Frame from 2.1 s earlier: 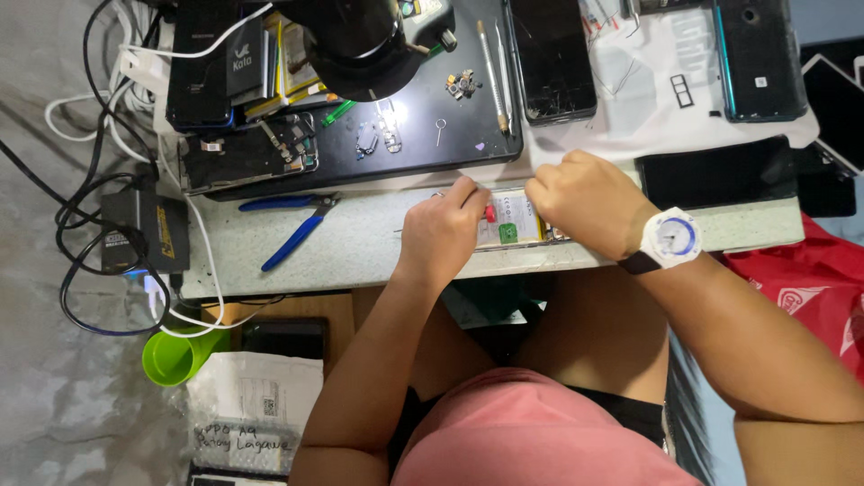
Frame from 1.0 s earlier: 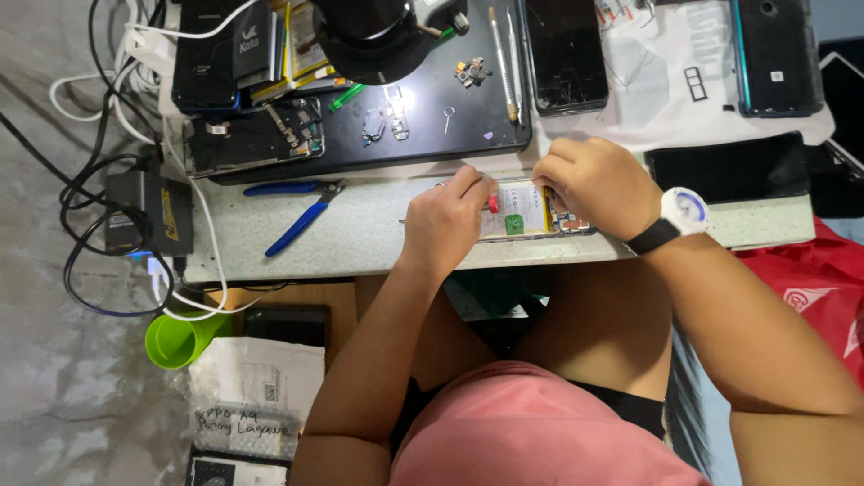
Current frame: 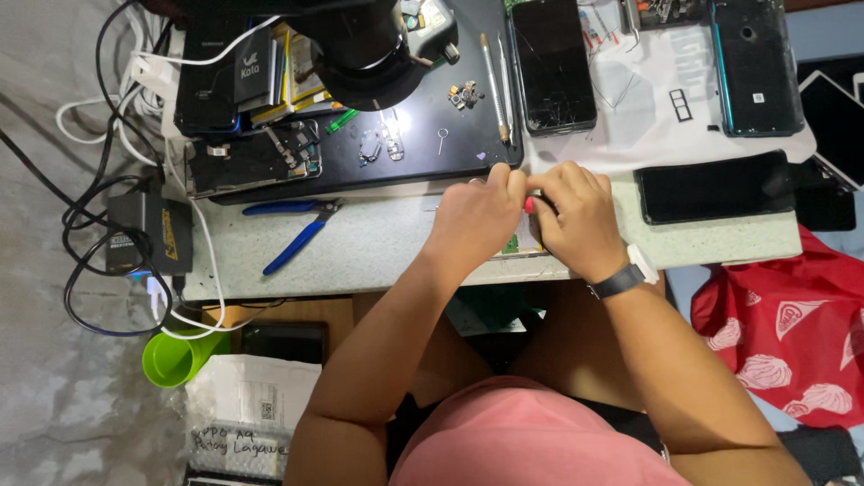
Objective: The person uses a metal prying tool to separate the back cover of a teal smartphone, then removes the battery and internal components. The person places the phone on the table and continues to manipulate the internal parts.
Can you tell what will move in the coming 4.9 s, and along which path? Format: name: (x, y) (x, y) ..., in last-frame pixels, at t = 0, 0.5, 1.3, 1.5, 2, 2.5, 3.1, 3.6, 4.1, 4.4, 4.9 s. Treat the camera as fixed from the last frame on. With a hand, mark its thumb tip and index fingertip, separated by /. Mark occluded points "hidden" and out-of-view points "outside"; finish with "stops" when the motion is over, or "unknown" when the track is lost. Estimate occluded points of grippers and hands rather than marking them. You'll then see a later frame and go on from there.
red-capped precision screwdriver: (494, 207) (459, 210) (462, 212) (470, 208) (455, 207) (460, 206) (459, 212) (459, 211) (454, 216) (443, 206) (464, 190)
white phone battery with yellow edges and green tab: (517, 232) (517, 232) (517, 232) (517, 232) (517, 232) (503, 225) (507, 230) (504, 226) (504, 223) (500, 227) (507, 230)
left hand: (513, 201)/(505, 193) (478, 205)/(488, 198) (480, 203)/(484, 203) (480, 199)/(480, 195) (475, 205)/(480, 195) (475, 207)/(481, 199) (476, 211)/(482, 201) (472, 203)/(484, 197) (468, 208)/(485, 186) (481, 214)/(465, 193) (478, 202)/(485, 179)
right hand: (531, 200)/(529, 191) (524, 192)/(530, 194) (527, 189)/(532, 191) (525, 190)/(533, 192) (524, 192)/(529, 194) (517, 248)/(524, 231) (517, 254)/(522, 245) stops

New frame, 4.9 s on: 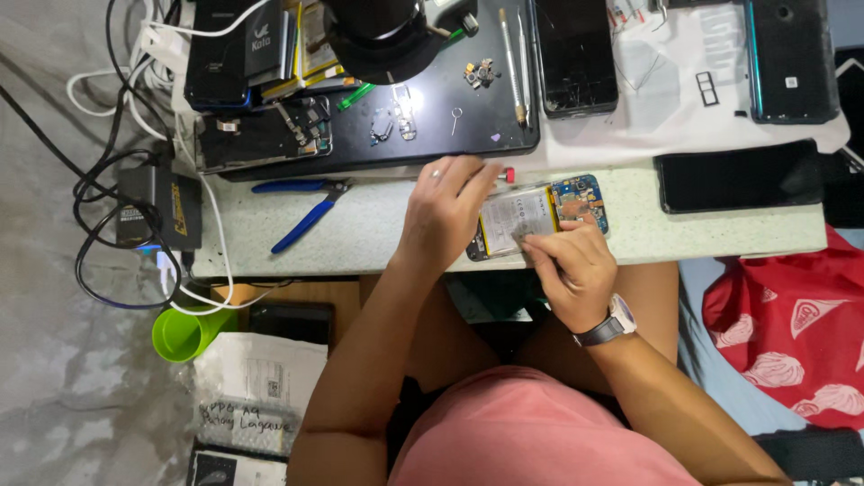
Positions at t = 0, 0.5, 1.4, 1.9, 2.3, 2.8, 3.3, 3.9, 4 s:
opened smartphone chassis: (535, 217) (532, 212) (546, 213) (580, 199) (600, 191) (598, 202) (599, 208) (601, 207) (606, 211)
white phone battery with yellow edges and green tab: (518, 220) (518, 214) (531, 217) (561, 210) (578, 201) (575, 209) (574, 213) (575, 215) (579, 218)
blue and copper phone motherboard: (581, 204) (576, 199) (590, 198) (624, 183) (641, 175) (643, 190) (644, 197) stops
left hand: (488, 190)/(496, 166) (528, 244)/(526, 242) (539, 244)/(534, 240) (569, 245)/(563, 239) (574, 230)/(568, 222) (559, 221)/(554, 218) (553, 222)/(551, 223) (567, 257)/(564, 238) (569, 259)/(562, 247)
right hand: (529, 242)/(531, 239) (541, 248)/(543, 234) (601, 256)/(629, 241) (574, 216)/(559, 178) (592, 206)/(567, 174) (597, 214)/(569, 187) (584, 222)/(566, 191) (594, 226)/(567, 192) (601, 229)/(570, 193)

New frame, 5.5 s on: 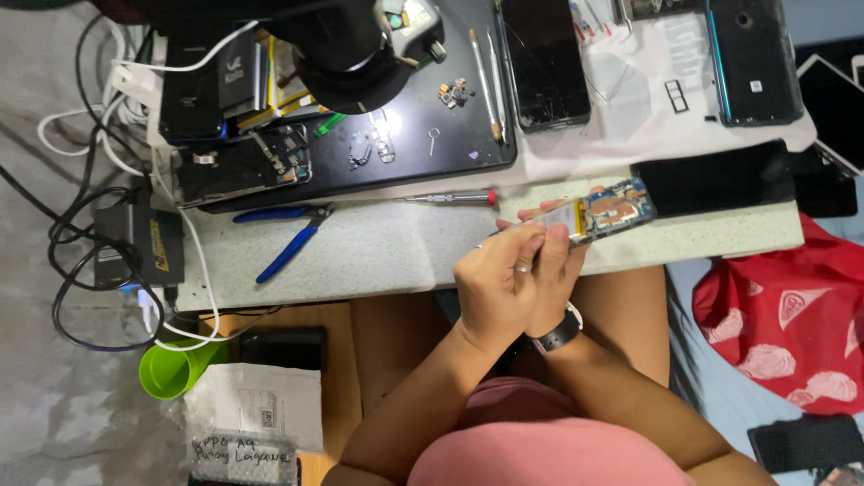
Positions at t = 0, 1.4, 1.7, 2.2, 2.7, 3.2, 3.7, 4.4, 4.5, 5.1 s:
opened smartphone chassis: (576, 219) (563, 248) (588, 230) (545, 226) (504, 224) stops
white phone battery with yellow edges and green tab: (553, 224) (517, 191) (491, 193) (451, 204) (486, 214) (511, 232) (518, 252) (503, 263) (501, 274) (505, 247)
blue and copper phone motherboard: (618, 207) (610, 238) (642, 214) (592, 209) (547, 206) stops
left hand: (536, 237)/(536, 232) (490, 189)/(492, 181) (446, 162)/(460, 163) (401, 181)/(422, 180) (485, 228)/(466, 215) (509, 240)/(483, 192) (502, 243)/(503, 244) (490, 239)/(480, 252) (483, 241)/(479, 250) (495, 269)/(492, 248)
right hand: (562, 234)/(588, 196) (556, 256)/(563, 219) (584, 237)/(580, 206) (567, 248)/(562, 235) (549, 234)/(523, 229) (540, 224)/(531, 207) (540, 248)/(539, 221) (513, 248)/(512, 239) (510, 244)/(507, 237) (518, 255)/(511, 239)

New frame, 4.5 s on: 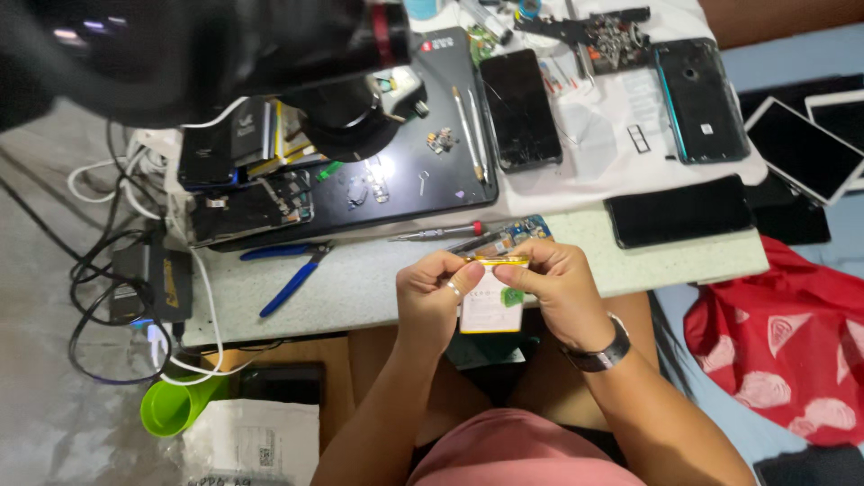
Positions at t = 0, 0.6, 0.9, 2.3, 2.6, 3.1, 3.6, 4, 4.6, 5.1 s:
white phone battery with yellow edges and green tab: (493, 296) (495, 270) (442, 266) (299, 120) stops
left hand: (477, 267)/(473, 275) (488, 292)/(485, 273) (411, 287)/(414, 276) (420, 227)/(420, 219) (481, 294)/(473, 250) (454, 264)/(445, 243) (431, 252)/(426, 250) (458, 268)/(452, 266) (486, 262)/(484, 258) (512, 254)/(507, 255)
right hand: (501, 269)/(499, 263) (509, 279)/(502, 265) (507, 260)/(481, 262) (539, 283)/(548, 233) (535, 272)/(544, 238) (573, 238)/(580, 232) (561, 229)/(567, 217) (556, 244)/(560, 226) (554, 250)/(560, 231) (556, 252)/(563, 231)

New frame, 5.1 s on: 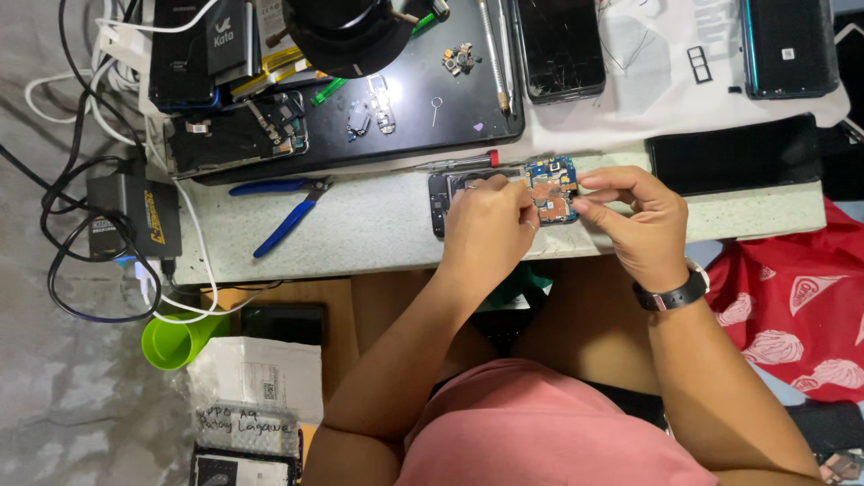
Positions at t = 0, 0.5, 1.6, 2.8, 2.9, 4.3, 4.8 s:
blue and copper phone motherboard: (553, 189) (553, 190) (550, 190) (576, 179) (582, 176) (540, 164) (542, 185)
left hand: (528, 206)/(522, 207) (530, 205)/(523, 204) (523, 184)/(514, 180) (506, 209)/(511, 187) (505, 207)/(511, 190) (515, 195)/(506, 146) (513, 196)/(507, 159)
right hand: (578, 205)/(590, 181) (576, 207)/(587, 185) (580, 205)/(589, 178) (590, 194)/(608, 154) (596, 191)/(615, 153) (572, 172)/(585, 144) (562, 205)/(569, 205)

